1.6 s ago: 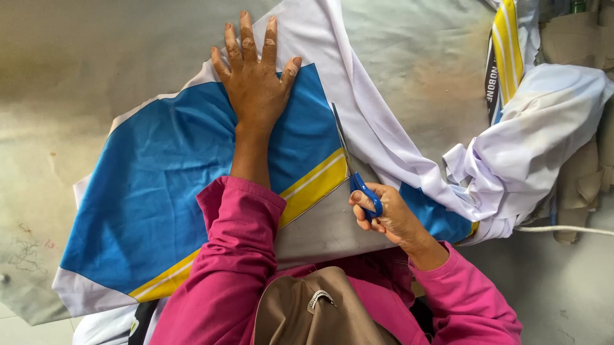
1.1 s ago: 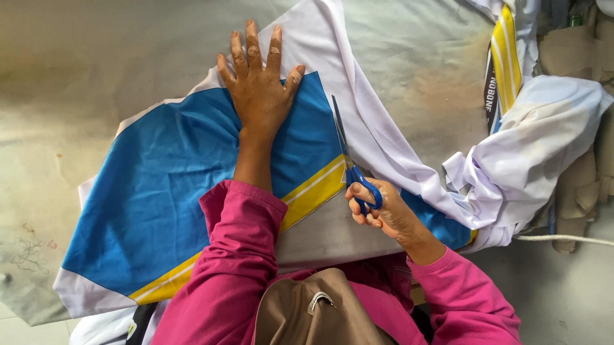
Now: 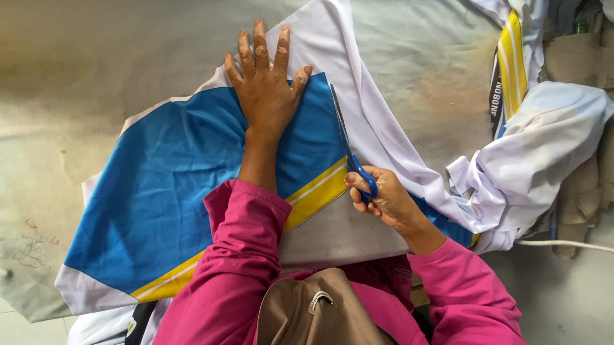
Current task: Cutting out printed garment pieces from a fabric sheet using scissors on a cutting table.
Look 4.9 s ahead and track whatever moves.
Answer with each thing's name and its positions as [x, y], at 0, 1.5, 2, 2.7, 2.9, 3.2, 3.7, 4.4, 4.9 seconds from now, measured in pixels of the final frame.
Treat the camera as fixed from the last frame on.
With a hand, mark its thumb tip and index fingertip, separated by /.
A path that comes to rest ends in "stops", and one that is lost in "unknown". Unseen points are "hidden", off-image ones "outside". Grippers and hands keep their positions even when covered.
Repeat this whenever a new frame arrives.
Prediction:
blue-handled scissors: [351, 158] [412, 129] [568, 225] [601, 283] [592, 293] [580, 300] [559, 316] [395, 194] [414, 197]
blue garment piece with yellow stripe: [199, 184] [194, 183] [263, 144] [304, 131] [318, 118] [344, 93] [297, 160] [273, 119] [314, 141]
white printed fabric sheet: [525, 163] [525, 163] [524, 162] [528, 196] [536, 196] [540, 199] [530, 212] [520, 211] [511, 209]
left hand: [309, 65]/[283, 28] [294, 52]/[276, 26] [474, 89]/[480, 82] [241, 59]/[240, 55] unknown
right hand: [348, 175]/[349, 185] [400, 163]/[427, 151] [497, 231]/[512, 237] [535, 280]/[544, 281] [529, 289]/[538, 291] [520, 296]/[529, 298] [510, 318]/[519, 320] [400, 225]/[413, 214] [414, 221]/[429, 210]

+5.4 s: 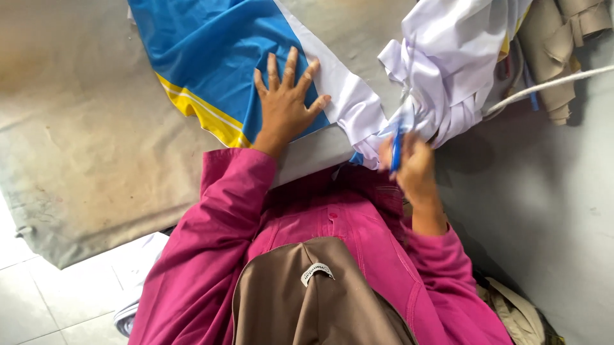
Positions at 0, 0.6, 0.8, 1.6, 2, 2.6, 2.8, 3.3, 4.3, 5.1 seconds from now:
blue-handled scissors: [398, 137] [359, 172] [351, 163] [349, 159] [348, 160] [341, 155] [340, 155] [331, 137] [327, 126] [319, 110]
blue garment piece with yellow stripe: [230, 59] [235, 73] [233, 75] [231, 76] [231, 75] [230, 74] [230, 73] [222, 61] stops
left hand: [328, 95]/[316, 60] [313, 116]/[302, 87] [310, 116]/[302, 87] stops
right hand: [385, 145]/[389, 149] [366, 189]/[361, 198] [357, 180]/[355, 189] [351, 179]/[355, 188] [349, 181]/[352, 188] [339, 170]/[342, 181] [337, 171]/[341, 181] [329, 149]/[332, 165] [322, 135]/[325, 153] [316, 119]/[319, 138]

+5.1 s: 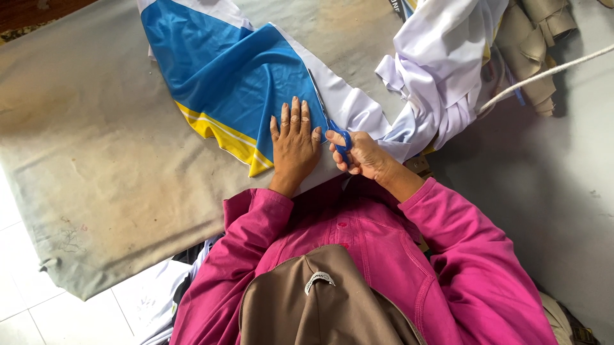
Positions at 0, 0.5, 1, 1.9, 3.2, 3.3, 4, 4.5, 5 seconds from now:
blue-handled scissors: [328, 122] [324, 109] [325, 109] [327, 112] [433, 142] [400, 169] [336, 191] [330, 183] [331, 183]
blue garment piece with yellow stripe: [237, 82] [237, 82] [236, 81] [236, 82] [258, 131] [257, 128] [252, 119] [245, 115] [243, 119]
right hand: [326, 130]/[330, 148] [322, 116]/[324, 136] [322, 117]/[325, 137] [322, 121]/[327, 136] [412, 169]/[420, 165] [393, 190]/[392, 187] [339, 211]/[339, 220] [328, 202]/[335, 216] [327, 204]/[332, 214]

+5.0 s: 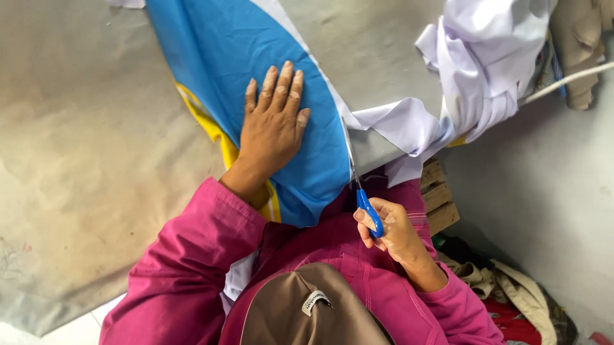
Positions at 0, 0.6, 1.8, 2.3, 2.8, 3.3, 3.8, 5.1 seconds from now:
blue-handled scissors: [358, 185] [356, 174] [359, 163] [358, 152] [360, 144] [360, 139] [355, 128] [373, 161]
blue garment piece with yellow stripe: [249, 101] [250, 98] [251, 96] [251, 92] [252, 90] [251, 89] hidden [278, 111]
right hand: [354, 211]/[360, 222] [357, 196]/[358, 207] [356, 187]/[363, 200] [354, 174]/[364, 187] [358, 166]/[368, 179] [356, 160]/[368, 171] [351, 148]/[364, 161] [352, 191]/[358, 187]

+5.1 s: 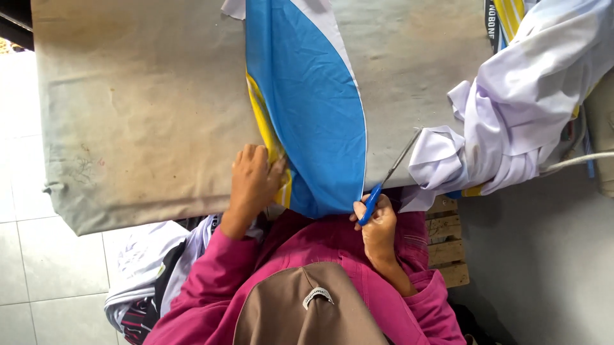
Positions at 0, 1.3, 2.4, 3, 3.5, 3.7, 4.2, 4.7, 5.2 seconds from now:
blue-handled scissors: [383, 183] [457, 116] stops
blue garment piece with yellow stripe: [312, 115] [305, 112] [307, 87] [308, 82] [308, 82] [308, 82] [308, 82] [310, 81] [305, 116]
left hand: [285, 162]/[266, 160] [235, 7]/outside [227, 86]/[207, 65] [222, 77]/[209, 53] [223, 75]/[214, 52] [222, 79]/[221, 59] [257, 109]/[242, 99] [242, 115]/[235, 118] [258, 178]/[247, 165]
right hand: [356, 202]/[363, 201] [308, 9]/outside [355, 50]/[366, 23] [357, 86]/[364, 56] [363, 78]/[365, 54] [358, 90]/[362, 67] [375, 142]/[378, 139] [368, 156]/[371, 154] [402, 180]/[404, 174]

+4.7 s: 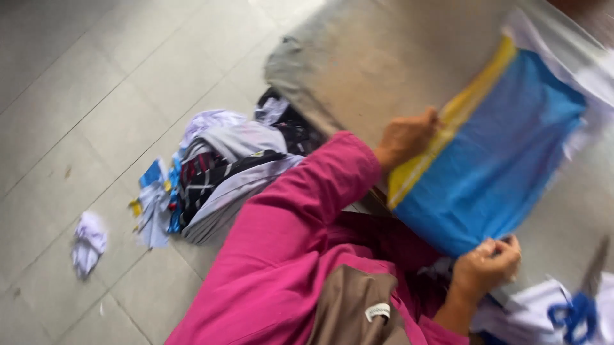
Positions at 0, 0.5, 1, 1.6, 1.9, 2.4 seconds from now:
blue-handled scissors: [585, 295] [585, 295] [585, 295] [592, 300] [588, 298] [560, 309]
blue garment piece with yellow stripe: [494, 153] [464, 170] [443, 174] [430, 168] [435, 170] [432, 174]
left hand: [439, 125]/[429, 123] [406, 174]/[411, 158] [406, 182]/[408, 177] [513, 105]/[519, 81] [530, 155]/[545, 128] [533, 146]/[550, 124]
right hand: [493, 245]/[498, 246] [500, 288]/[507, 287] [452, 279]/[454, 272] [572, 319]/[600, 325] [571, 316]/[585, 329] [549, 335]/[545, 333]

